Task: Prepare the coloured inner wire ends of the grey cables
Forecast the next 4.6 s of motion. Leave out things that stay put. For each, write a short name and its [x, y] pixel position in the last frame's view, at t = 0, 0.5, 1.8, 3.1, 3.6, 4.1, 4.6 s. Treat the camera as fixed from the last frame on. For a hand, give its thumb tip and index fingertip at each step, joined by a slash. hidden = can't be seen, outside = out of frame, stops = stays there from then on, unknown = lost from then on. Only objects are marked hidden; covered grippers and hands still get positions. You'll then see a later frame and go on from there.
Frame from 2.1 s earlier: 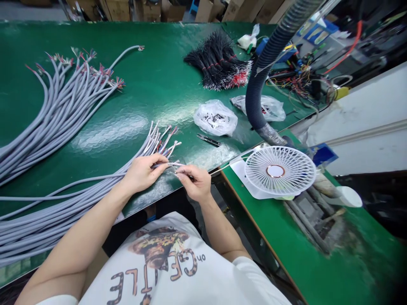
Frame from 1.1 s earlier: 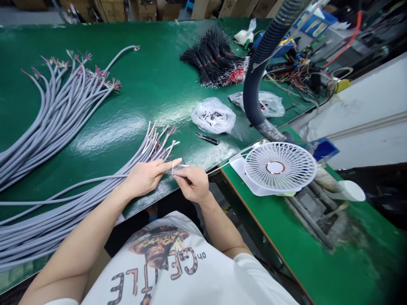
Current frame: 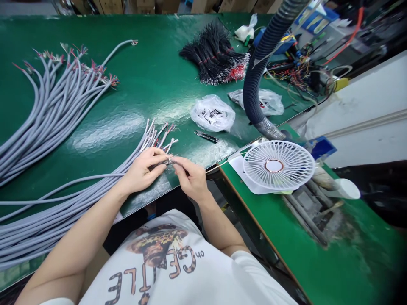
small black snips: [184, 170] [176, 168] [173, 165] [171, 166] [171, 166] [178, 164] [172, 165]
right hand: [176, 166]/[168, 160] [180, 175]/[168, 160] [175, 169]/[169, 159] [175, 171]/[165, 160] [173, 170]/[164, 161] [181, 167]/[173, 155] [176, 171]/[166, 158]

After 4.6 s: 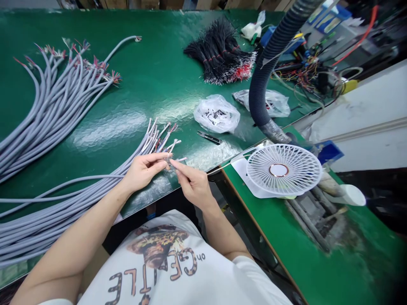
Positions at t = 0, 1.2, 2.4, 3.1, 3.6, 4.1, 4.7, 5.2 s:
small black snips: [174, 167] [196, 180] [194, 159] [181, 162] [173, 164] [173, 164] [174, 163] hidden
grey multicore cable: hidden hidden [153, 161] [151, 158] [153, 160] [154, 161] [155, 161] [162, 157]
left hand: [168, 164]/[172, 156] [170, 169]/[175, 154] [162, 163]/[165, 158] [160, 159]/[163, 153] [162, 161]/[165, 154] [162, 161]/[164, 154] [164, 161]/[166, 156] [173, 154]/[168, 150]
right hand: [178, 173]/[168, 160] [200, 155]/[196, 145] [174, 155]/[179, 147] [192, 149]/[183, 148] [173, 166]/[164, 164] [172, 164]/[164, 165] [173, 162]/[165, 164] [177, 161]/[168, 160]

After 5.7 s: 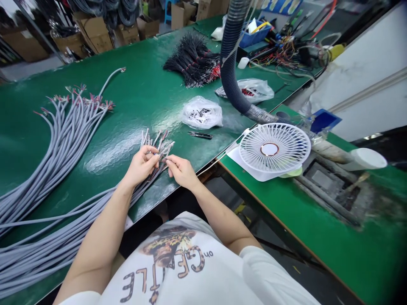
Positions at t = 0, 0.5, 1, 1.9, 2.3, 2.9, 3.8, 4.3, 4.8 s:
right hand: [167, 161]/[162, 166] [164, 158]/[164, 165] [164, 155]/[163, 163] [167, 161]/[160, 153] [167, 160]/[159, 152] [172, 162]/[165, 147] [167, 163]/[159, 153] [167, 163]/[159, 154] [166, 155]/[162, 150]

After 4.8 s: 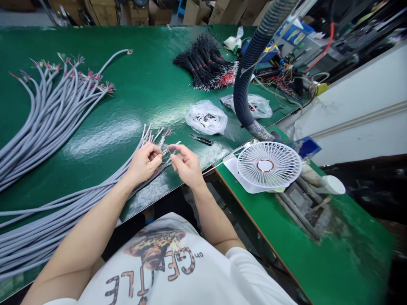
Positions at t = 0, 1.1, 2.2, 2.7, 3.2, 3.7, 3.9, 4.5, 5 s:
small black snips: hidden [172, 154] hidden hidden hidden [202, 171] [173, 161] hidden hidden
left hand: [160, 157]/[161, 159] [165, 154]/[162, 154] [164, 152]/[162, 152] [165, 152]/[162, 154] [164, 153]/[163, 154] [162, 152]/[161, 151] [161, 153]/[162, 151] [162, 156]/[160, 150] [155, 152]/[152, 145]
right hand: [172, 155]/[166, 148] [174, 161]/[165, 147] [173, 161]/[165, 146] [185, 147]/[177, 132] [169, 152]/[164, 141] [189, 140]/[183, 128] [167, 164]/[161, 158] [166, 151]/[165, 150] [171, 162]/[166, 150]

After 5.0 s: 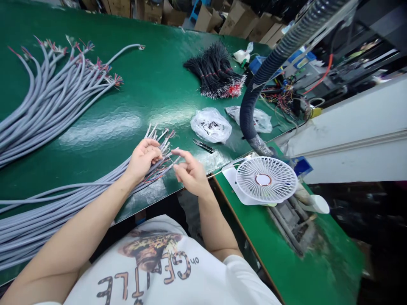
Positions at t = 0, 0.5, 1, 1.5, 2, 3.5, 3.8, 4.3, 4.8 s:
small black snips: hidden [195, 169] [185, 157] [176, 155] [167, 152] hidden [178, 166] [180, 178] [184, 169]
grey multicore cable: hidden hidden hidden [148, 151] [151, 151] [157, 153] [160, 157] [160, 160] [159, 154]
left hand: [160, 153]/[157, 145] [159, 156]/[158, 150] [148, 143]/[146, 135] [159, 146]/[155, 156] [159, 146]/[152, 157] [164, 154]/[163, 158] [170, 159]/[167, 164] [173, 160]/[165, 167] [170, 155]/[163, 160]
right hand: [176, 166]/[172, 152] [189, 140]/[188, 130] [172, 143]/[175, 149] [177, 152]/[171, 149] [168, 155]/[160, 151] [176, 159]/[169, 160] [175, 166]/[169, 169] [171, 175]/[167, 180] [178, 168]/[172, 166]

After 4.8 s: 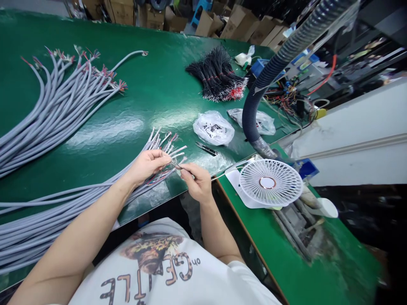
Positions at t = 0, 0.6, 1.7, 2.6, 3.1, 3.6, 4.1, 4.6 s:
small black snips: [188, 173] hidden [198, 149] [207, 175] [192, 175] [192, 174] [192, 169] hidden
left hand: [174, 159]/[167, 164] [170, 151]/[161, 158] [169, 165]/[169, 163] [171, 169]/[169, 170] [172, 170]/[170, 170] [171, 171]/[170, 170] [171, 170]/[169, 171] [172, 169]/[172, 168]
right hand: [182, 172]/[176, 170] [169, 190]/[165, 192] [188, 146]/[186, 149] [198, 172]/[193, 171] [186, 172]/[182, 175] [185, 171]/[181, 174] [181, 170]/[182, 171] [182, 172]/[183, 171]

